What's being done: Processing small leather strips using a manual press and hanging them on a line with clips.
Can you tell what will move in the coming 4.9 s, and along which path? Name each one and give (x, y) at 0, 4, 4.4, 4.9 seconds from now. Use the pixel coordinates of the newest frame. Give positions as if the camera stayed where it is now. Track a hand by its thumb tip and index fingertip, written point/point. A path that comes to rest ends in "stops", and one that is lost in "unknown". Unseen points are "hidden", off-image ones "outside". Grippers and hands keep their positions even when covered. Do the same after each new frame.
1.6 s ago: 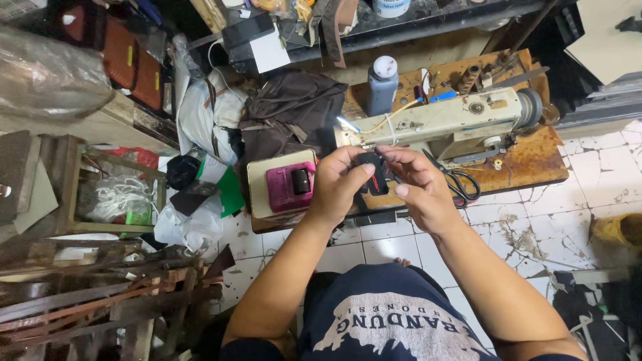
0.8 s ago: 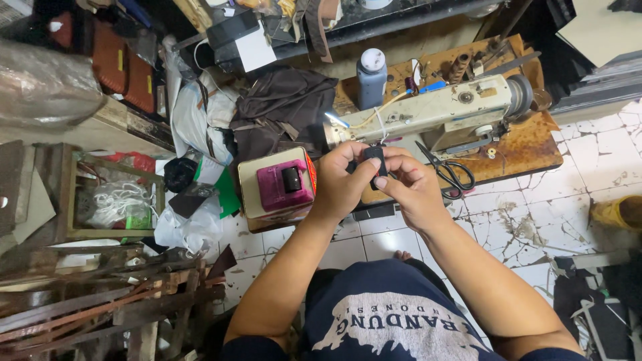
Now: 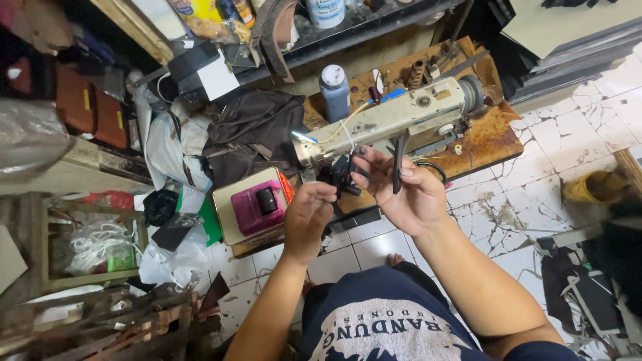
left hand: (328, 200)/(330, 188) outside unknown

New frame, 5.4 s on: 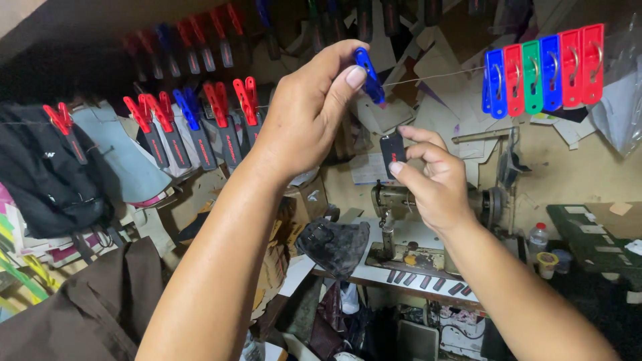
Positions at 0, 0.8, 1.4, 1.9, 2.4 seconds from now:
black leather strip with red lettering: (393, 156) (377, 135) (373, 129) stops
blue plastic clothes clip: (369, 77) (367, 91) (368, 94) (367, 93) (364, 90)
left hand: (356, 71)/(367, 52) (360, 68)/(366, 75) (359, 73)/(366, 79) (360, 77)/(368, 71) (358, 74)/(361, 48)
right hand: (395, 165)/(401, 164) (378, 145)/(384, 142) (374, 138)/(381, 137) stops

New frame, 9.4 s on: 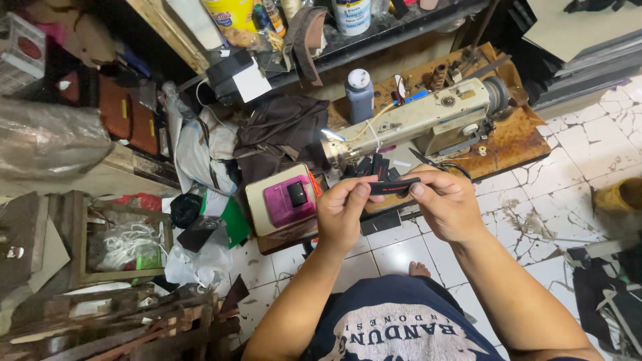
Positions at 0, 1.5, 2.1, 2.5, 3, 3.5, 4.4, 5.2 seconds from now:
black leather strip with red lettering: (391, 187) (391, 190) (399, 171) (365, 184) (358, 185) (321, 186) (295, 189) (290, 190)
left hand: (364, 184)/(374, 178) (388, 196)/(381, 186) (372, 202)/(362, 193) (360, 187)/(358, 165) (333, 170)/(343, 159) (321, 172)/(320, 158) (295, 187)/(295, 183) (283, 194)/(283, 189)
right hand: (410, 188)/(403, 182) (393, 192)/(393, 201) (391, 177)/(387, 182) (365, 200)/(364, 198) (359, 194)/(358, 191) (329, 188)/(331, 185) (301, 194)/(302, 190) (304, 194)/(304, 189)

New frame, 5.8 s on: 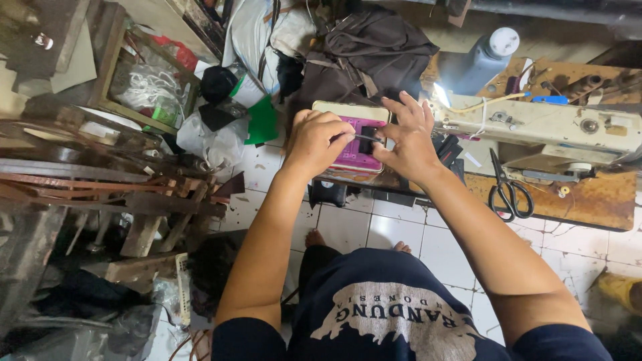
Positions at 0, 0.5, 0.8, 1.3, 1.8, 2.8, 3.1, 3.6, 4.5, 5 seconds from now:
black leather strip with red lettering: (365, 138) (381, 141) (382, 139) (381, 138) (376, 138) (376, 135) (373, 133) (365, 134) (381, 141) (379, 139)
left hand: (351, 138)/(353, 134) (363, 140)/(364, 137) (363, 140)/(363, 137) (364, 138)/(363, 135) (363, 141)/(362, 136) (380, 145)/(380, 129) (378, 139)/(377, 130) (358, 138)/(355, 130) (369, 145)/(366, 140) (371, 146)/(368, 140)
right hand: (377, 146)/(381, 140) (392, 146)/(398, 140) (392, 146)/(399, 139) (388, 144)/(393, 131) (371, 145)/(377, 135) (378, 148)/(383, 136) (378, 148)/(385, 134) (373, 145)/(377, 136) (392, 151)/(397, 142) (392, 146)/(398, 137)

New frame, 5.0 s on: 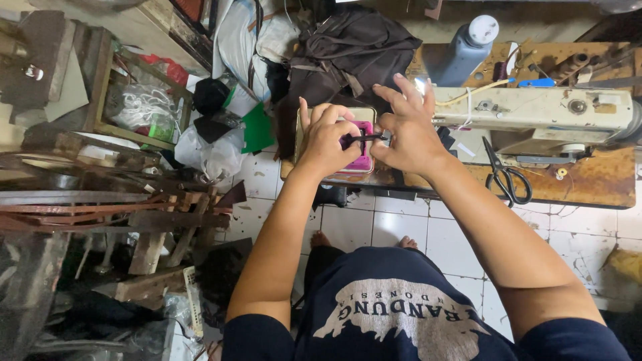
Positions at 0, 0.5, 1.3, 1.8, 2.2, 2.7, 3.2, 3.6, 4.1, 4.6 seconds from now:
black leather strip with red lettering: (364, 138) (362, 138) (403, 126) (428, 148) (441, 171) (438, 176) (433, 174) (413, 152) (344, 134) (340, 134)
left hand: (357, 146)/(354, 140) (359, 146)/(357, 138) (393, 133)/(388, 125) (430, 139)/(427, 131) (447, 162)/(450, 152) (447, 168)/(449, 158) (439, 165)/(445, 154) (418, 144)/(418, 133) (340, 125)/(333, 124) (337, 122)/(328, 123)
right hand: (378, 145)/(383, 135) (371, 142)/(375, 132) (414, 135)/(418, 127) (445, 186)/(458, 123) (467, 220)/(456, 139) (469, 225)/(452, 148) (471, 223)/(454, 152) (479, 205)/(474, 141) (363, 184)/(381, 145) (351, 178)/(365, 157)

